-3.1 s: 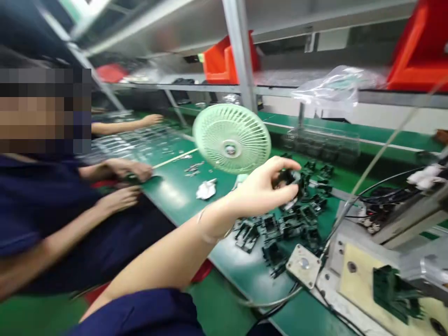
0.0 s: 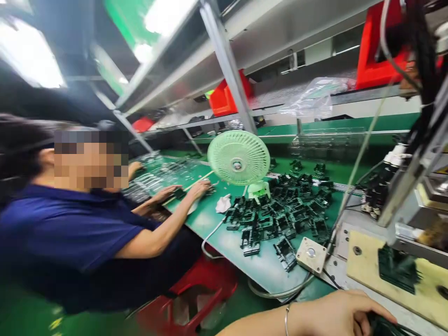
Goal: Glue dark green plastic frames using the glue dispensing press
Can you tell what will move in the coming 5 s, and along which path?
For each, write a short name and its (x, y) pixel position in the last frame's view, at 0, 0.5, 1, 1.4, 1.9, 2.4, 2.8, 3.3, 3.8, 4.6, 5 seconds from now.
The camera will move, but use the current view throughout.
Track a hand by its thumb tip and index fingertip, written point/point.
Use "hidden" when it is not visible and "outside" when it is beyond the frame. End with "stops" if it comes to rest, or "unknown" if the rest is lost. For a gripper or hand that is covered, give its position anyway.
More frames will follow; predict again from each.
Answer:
dark green plastic frame: (398, 269) (398, 269) (398, 269) (398, 269) (427, 306) outside outside outside outside outside outside
dark green plastic frame: hidden outside outside outside (385, 331) (402, 264) stops
white wiping tissue: hidden outside outside (437, 264) outside outside outside outside outside outside hidden

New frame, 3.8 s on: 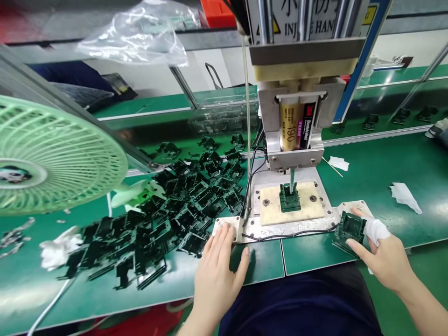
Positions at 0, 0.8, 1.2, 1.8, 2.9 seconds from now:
dark green plastic frame: (350, 233) (312, 306) (306, 307) (303, 312) (293, 308)
white wiping tissue: (377, 231) (346, 277) (355, 305) (349, 307) (356, 279)
left hand: (245, 247)/(235, 226) outside/(310, 261) outside/(307, 266) outside/(316, 279) outside/(291, 271)
right hand: (350, 235)/(355, 210) outside/(321, 255) outside/(339, 310) outside/(340, 326) (321, 333)/(326, 275)

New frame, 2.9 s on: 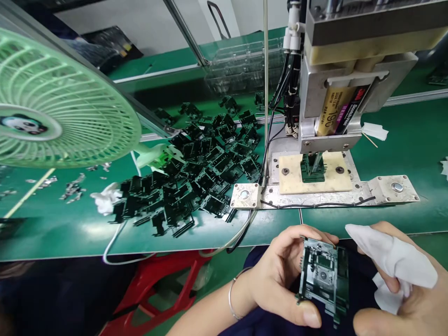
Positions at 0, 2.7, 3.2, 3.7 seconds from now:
white wiping tissue: (395, 257) (371, 127) (371, 158) (375, 160)
right hand: (346, 298)/(355, 247) (354, 133)/(360, 139) (358, 161)/(356, 169) (360, 164)/(354, 169)

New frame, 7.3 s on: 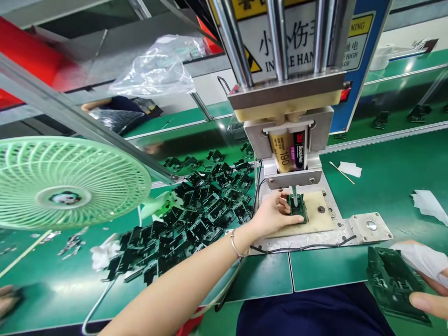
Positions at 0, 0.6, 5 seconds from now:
white wiping tissue: hidden (400, 251) (349, 204)
left hand: (306, 221)/(293, 202) (252, 261)/(244, 235) (299, 280)/(302, 253)

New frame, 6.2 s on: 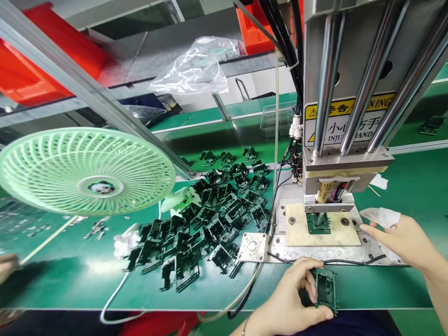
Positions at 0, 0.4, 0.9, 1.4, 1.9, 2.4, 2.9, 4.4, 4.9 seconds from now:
dark green plastic frame: (318, 223) (318, 223) (318, 223) (318, 223) (318, 223) (318, 223) (318, 223) (415, 287) (393, 275)
dark green plastic frame: (326, 289) (325, 290) (325, 290) (326, 289) (326, 290) (325, 289) (326, 290) (321, 219) (319, 217)
white wiping tissue: (381, 217) (380, 218) (381, 218) (381, 217) (381, 217) (381, 217) (381, 217) outside (437, 273)
left hand: (337, 327)/(324, 267) (335, 324)/(323, 267) (335, 322)/(324, 268) (335, 322)/(324, 267) (336, 321)/(324, 267) (335, 320)/(324, 267) (336, 323)/(325, 267) (331, 230)/(316, 206) (327, 235)/(309, 199)
right hand: (362, 225)/(372, 230) (364, 225)/(373, 230) (364, 224)/(373, 231) (364, 224)/(374, 231) (364, 224)/(374, 231) (363, 223)/(373, 231) (363, 223)/(373, 231) (424, 291)/(410, 256) (403, 285)/(396, 247)

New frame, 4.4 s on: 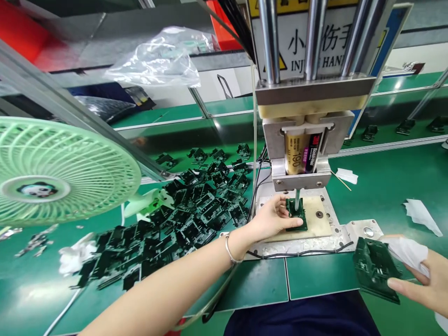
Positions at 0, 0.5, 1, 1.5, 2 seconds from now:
dark green plastic frame: (377, 269) (359, 261) (371, 264) (363, 258) (346, 305)
white wiping tissue: (409, 253) (391, 254) (401, 256) (396, 258) (378, 283)
left hand: (305, 224)/(293, 203) (303, 229)/(288, 197) (250, 274)/(242, 241) (250, 270)/(244, 242) (279, 316)/(270, 259)
right hand: (382, 271)/(374, 242) (366, 268)/(361, 235) (374, 268)/(372, 232) (363, 260)/(370, 231) outside/(336, 253)

